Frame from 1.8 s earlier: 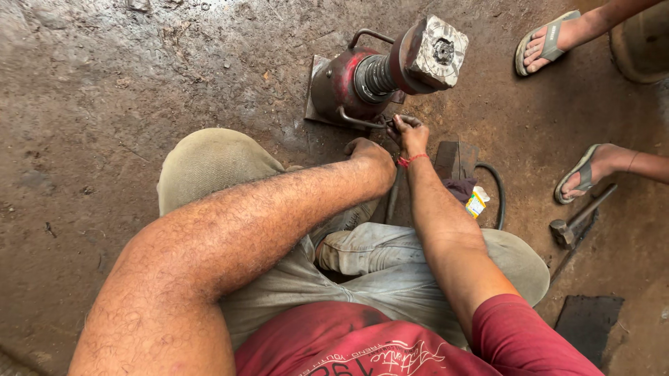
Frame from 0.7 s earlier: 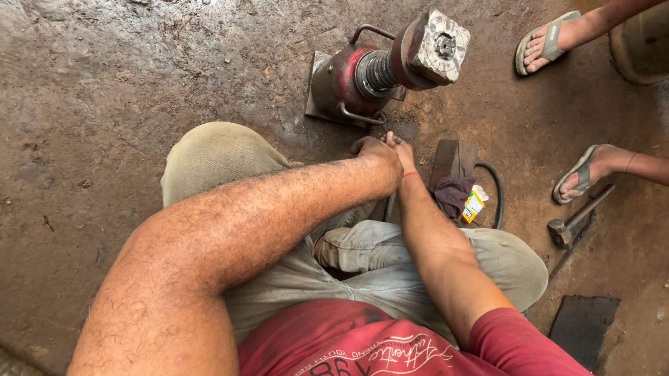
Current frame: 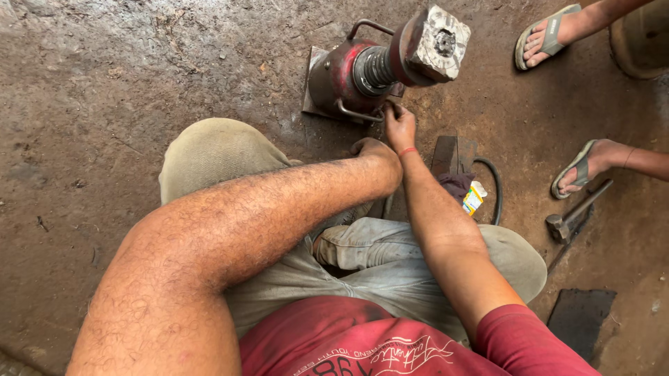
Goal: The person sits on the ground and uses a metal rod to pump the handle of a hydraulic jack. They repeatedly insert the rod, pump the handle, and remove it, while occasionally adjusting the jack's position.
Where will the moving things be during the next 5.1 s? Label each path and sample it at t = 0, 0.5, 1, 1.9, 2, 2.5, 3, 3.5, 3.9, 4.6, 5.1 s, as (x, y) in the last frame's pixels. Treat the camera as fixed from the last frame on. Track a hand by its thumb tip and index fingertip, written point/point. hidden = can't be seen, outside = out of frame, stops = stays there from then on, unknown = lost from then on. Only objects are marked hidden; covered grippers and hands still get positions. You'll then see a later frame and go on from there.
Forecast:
left hand: (369, 193)/(373, 175) (368, 183)/(378, 160) (371, 181)/(375, 168) (371, 178)/(376, 163) (374, 182)/(380, 166) (371, 174)/(374, 164) (365, 176)/(373, 165) (367, 179)/(372, 166) (370, 181)/(375, 168) (368, 183)/(373, 173) (351, 96)/(363, 36)
right hand: (388, 105)/(384, 106) (369, 132)/(369, 135) (405, 103)/(402, 111) (364, 137)/(363, 138) (378, 131)/(371, 133) (401, 98)/(401, 107) (451, 80)/(461, 66) (370, 101)/(395, 60) (364, 92)/(388, 68) (367, 88)/(390, 68) (359, 90)/(378, 63)

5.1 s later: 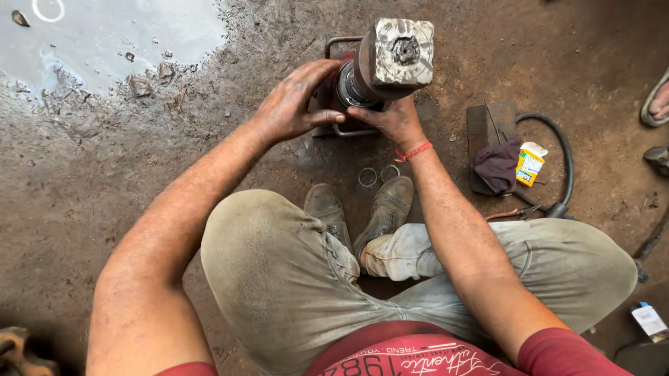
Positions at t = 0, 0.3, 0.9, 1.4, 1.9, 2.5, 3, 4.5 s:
red hydraulic bottle jack: (361, 84) (357, 86) (356, 90) (355, 92) (359, 88) (357, 91) (351, 95) (362, 86)
left hand: (345, 125)/(338, 64) (345, 119)/(341, 60) (343, 119)/(347, 57) (344, 120)/(345, 57) (338, 120)/(332, 56) (335, 123)/(333, 71) (349, 135)/(332, 66) (326, 125)/(315, 55)
right hand: (352, 115)/(364, 80) (351, 122)/(357, 93) (348, 120)/(358, 91) (344, 124)/(355, 96) (349, 128)/(379, 76) (339, 120)/(358, 87) (333, 116)/(358, 80) (376, 120)/(409, 59)

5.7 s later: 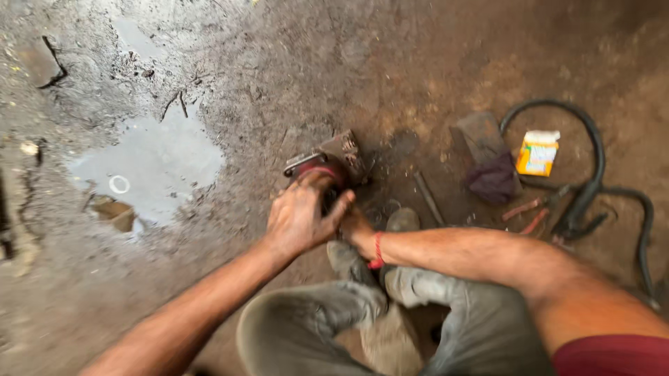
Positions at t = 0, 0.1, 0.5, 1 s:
red hydraulic bottle jack: (325, 175) (334, 171) (340, 180) (340, 205)
left hand: (353, 199)/(332, 179) (358, 184)/(340, 171) (363, 195)/(351, 189) (344, 213)/(320, 217)
right hand: (338, 217)/(335, 217) (341, 210)/(338, 209) (353, 212)/(341, 214) (361, 221)/(350, 225)

